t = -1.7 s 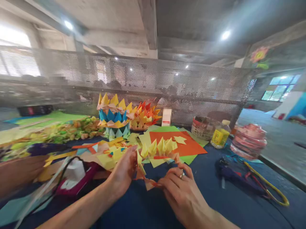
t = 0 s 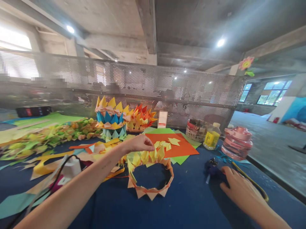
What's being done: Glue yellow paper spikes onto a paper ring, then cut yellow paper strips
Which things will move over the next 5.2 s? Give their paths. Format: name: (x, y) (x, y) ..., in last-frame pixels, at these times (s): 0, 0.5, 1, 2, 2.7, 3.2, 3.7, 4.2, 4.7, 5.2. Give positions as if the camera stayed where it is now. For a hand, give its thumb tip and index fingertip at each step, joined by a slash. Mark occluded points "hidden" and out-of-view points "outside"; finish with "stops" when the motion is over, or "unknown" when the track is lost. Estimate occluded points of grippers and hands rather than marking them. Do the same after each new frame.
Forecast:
dark blue hot glue gun: (218, 173) (194, 161) (166, 162) (160, 162) (157, 160) (159, 160) (205, 171) (192, 168) stops
left hand: (155, 150)/(152, 151) (156, 153)/(146, 150) (151, 151)/(146, 150) (149, 151)/(144, 149) (150, 151)/(144, 149) (150, 151)/(144, 149) (149, 152)/(144, 150) (150, 152)/(145, 151) (150, 152)/(145, 153) (151, 152)/(146, 154)
right hand: (224, 179)/(220, 172) (194, 166)/(192, 164) (170, 170)/(171, 170) (167, 170)/(167, 170) (164, 168)/(168, 171) (171, 168)/(171, 171) (212, 177)/(215, 174) (162, 158)/(159, 144) (155, 160)/(154, 148) (152, 157)/(153, 155)

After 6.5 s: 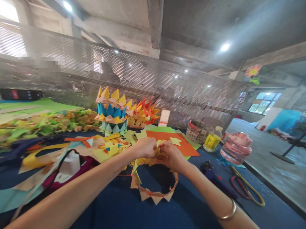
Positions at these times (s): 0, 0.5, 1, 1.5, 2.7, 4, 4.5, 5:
left hand: (153, 155)/(153, 155) (153, 155)/(153, 156) (151, 154)/(153, 154) (152, 154)/(153, 155) (156, 152)/(152, 151) (148, 157)/(143, 152) (158, 153)/(155, 151) unknown
right hand: (158, 157)/(158, 156) (157, 157)/(158, 157) (156, 160)/(157, 156) (155, 158)/(157, 159) (176, 154)/(172, 154) (171, 152)/(176, 159) (201, 164)/(198, 162) (219, 184)/(215, 174)

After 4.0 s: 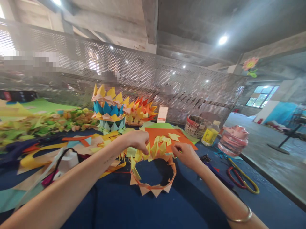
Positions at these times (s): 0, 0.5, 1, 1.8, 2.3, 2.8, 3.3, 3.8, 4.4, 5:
dark blue hot glue gun: (212, 169) (212, 169) (212, 169) (175, 147) (168, 146) (169, 147) (192, 153) (204, 170) (202, 164) (202, 164)
left hand: (147, 153)/(141, 148) (157, 148)/(153, 147) unknown
right hand: (170, 147)/(175, 154) (199, 158)/(196, 156) (217, 175)/(213, 167) (179, 154)/(178, 153) (174, 153)/(175, 155) (174, 154)/(175, 157) (190, 158)/(191, 155) (208, 173)/(208, 165) (164, 155)/(162, 151) (163, 154)/(162, 154)

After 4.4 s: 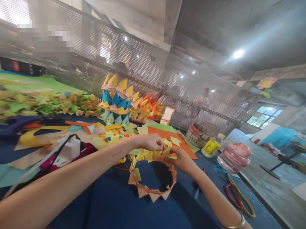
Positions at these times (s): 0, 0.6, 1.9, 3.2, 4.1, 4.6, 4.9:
dark blue hot glue gun: (203, 177) (203, 177) (203, 177) (194, 171) (165, 171) (163, 172) (169, 169)
left hand: (159, 150)/(161, 155) (161, 151)/(164, 155) (153, 155)/(151, 154) (154, 155)/(147, 153) (151, 150)/(144, 149) stops
right hand: (165, 159)/(164, 155) (164, 158)/(163, 159) (164, 161)/(165, 156) (190, 176)/(187, 172) (165, 177)/(162, 173) (165, 179)/(161, 176) (167, 177)/(164, 171)

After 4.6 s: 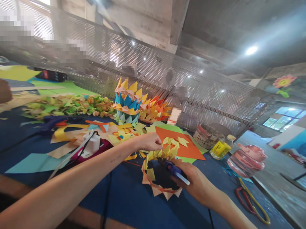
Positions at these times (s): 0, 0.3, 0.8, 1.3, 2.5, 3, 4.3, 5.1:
dark blue hot glue gun: (172, 169) (177, 166) (175, 170) (218, 180) (222, 190) stops
left hand: (160, 148)/(153, 146) (160, 149)/(153, 146) (160, 149)/(153, 147) (159, 149)/(154, 145) (158, 149)/(155, 150) (157, 153)/(155, 153) (155, 157)/(157, 153) (154, 150)/(152, 150)
right hand: (173, 175)/(170, 173) (176, 173)/(172, 168) (175, 176)/(175, 178) (217, 187)/(217, 183) (164, 151)/(163, 134) (161, 152)/(162, 137) (159, 154)/(160, 153) (181, 146)/(177, 144)

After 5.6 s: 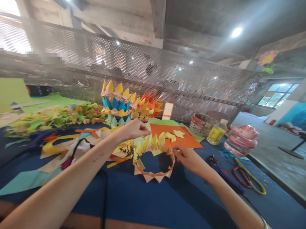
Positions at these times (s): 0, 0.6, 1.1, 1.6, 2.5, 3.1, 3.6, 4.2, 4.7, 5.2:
paper crown ring with yellow spikes: (154, 158) (153, 159) (150, 154) (151, 160) (152, 160) (145, 153) stops
folded yellow paper spike: (179, 134) (179, 134) (179, 134) (179, 134) (179, 134) (179, 134) (175, 132) (183, 136) (168, 155) (173, 152)
left hand: (150, 133)/(148, 135) (145, 144)/(140, 147) (145, 131)/(144, 133) (170, 151)/(172, 151) (171, 160)/(166, 158) (182, 203)/(181, 209) unknown
right hand: (173, 150)/(173, 155) (168, 154)/(166, 155) (170, 148)/(170, 145) (169, 151)/(170, 144) (171, 152)/(168, 148) (192, 134)/(189, 132) (170, 136)/(173, 134) (183, 139)/(184, 143) (178, 153)/(170, 146) (174, 155)/(175, 158)

